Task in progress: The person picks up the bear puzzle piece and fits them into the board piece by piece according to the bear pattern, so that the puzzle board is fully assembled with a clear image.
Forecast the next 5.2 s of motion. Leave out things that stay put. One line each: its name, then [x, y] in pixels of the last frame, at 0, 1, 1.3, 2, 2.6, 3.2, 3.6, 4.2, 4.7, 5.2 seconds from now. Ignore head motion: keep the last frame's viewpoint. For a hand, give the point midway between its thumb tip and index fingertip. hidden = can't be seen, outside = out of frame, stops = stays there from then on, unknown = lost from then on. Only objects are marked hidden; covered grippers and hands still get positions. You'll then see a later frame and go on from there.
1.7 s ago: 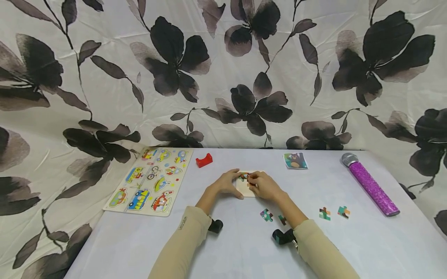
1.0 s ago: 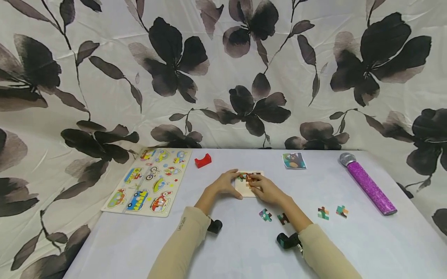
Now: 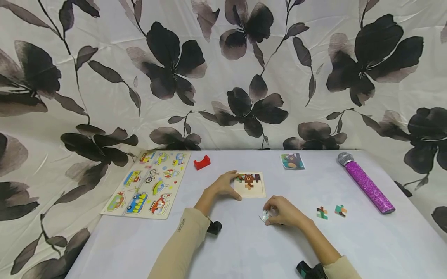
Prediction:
teal and purple jigsaw piece: [265, 216] [265, 175] [265, 174] [260, 184] [259, 189] stops
right hand: [258, 214] [260, 175] [261, 174] [254, 180] [251, 187] [251, 187] [250, 186] [251, 187] [256, 186] [300, 199]

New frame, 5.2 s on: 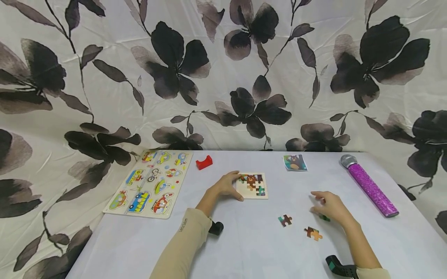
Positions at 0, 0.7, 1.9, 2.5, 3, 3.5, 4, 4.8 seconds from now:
green and brown jigsaw piece: [325, 217] [323, 212] [289, 176] [280, 173] [276, 172] [268, 171] [263, 173] [252, 175]
right hand: [302, 200] [313, 210] [284, 174] [275, 171] [269, 171] [264, 170] [257, 170] [248, 172]

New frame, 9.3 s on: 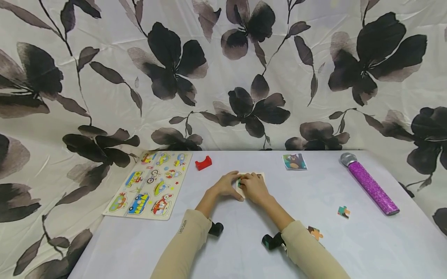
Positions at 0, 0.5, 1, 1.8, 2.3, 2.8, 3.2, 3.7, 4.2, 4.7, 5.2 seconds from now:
right hand: [233, 184] [233, 183] [234, 184] [236, 185] [236, 186] [236, 186] [237, 185] [240, 184] stops

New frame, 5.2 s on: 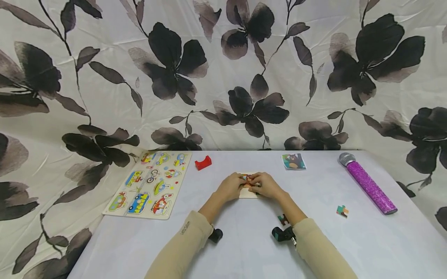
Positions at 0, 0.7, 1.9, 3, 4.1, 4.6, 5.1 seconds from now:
teal and orange jigsaw piece: [342, 211] [342, 211] [342, 211] [342, 211] [342, 211] [342, 210] [332, 199]
right hand: [243, 186] [242, 185] [243, 184] [243, 185] [317, 191] [335, 208] [325, 200]

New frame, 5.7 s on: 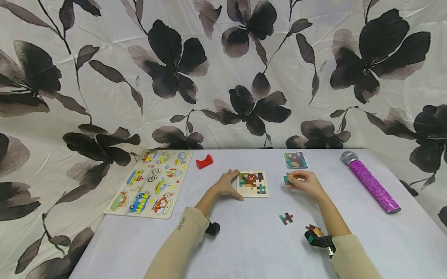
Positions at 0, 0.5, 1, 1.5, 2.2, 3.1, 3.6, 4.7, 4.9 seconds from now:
teal and orange jigsaw piece: [288, 179] [275, 171] [266, 169] [268, 167] [265, 169] [258, 172] [256, 173] [243, 190] [243, 190]
right hand: [281, 176] [268, 170] [263, 168] [263, 168] [261, 168] [253, 172] [251, 172] [235, 190] [235, 189]

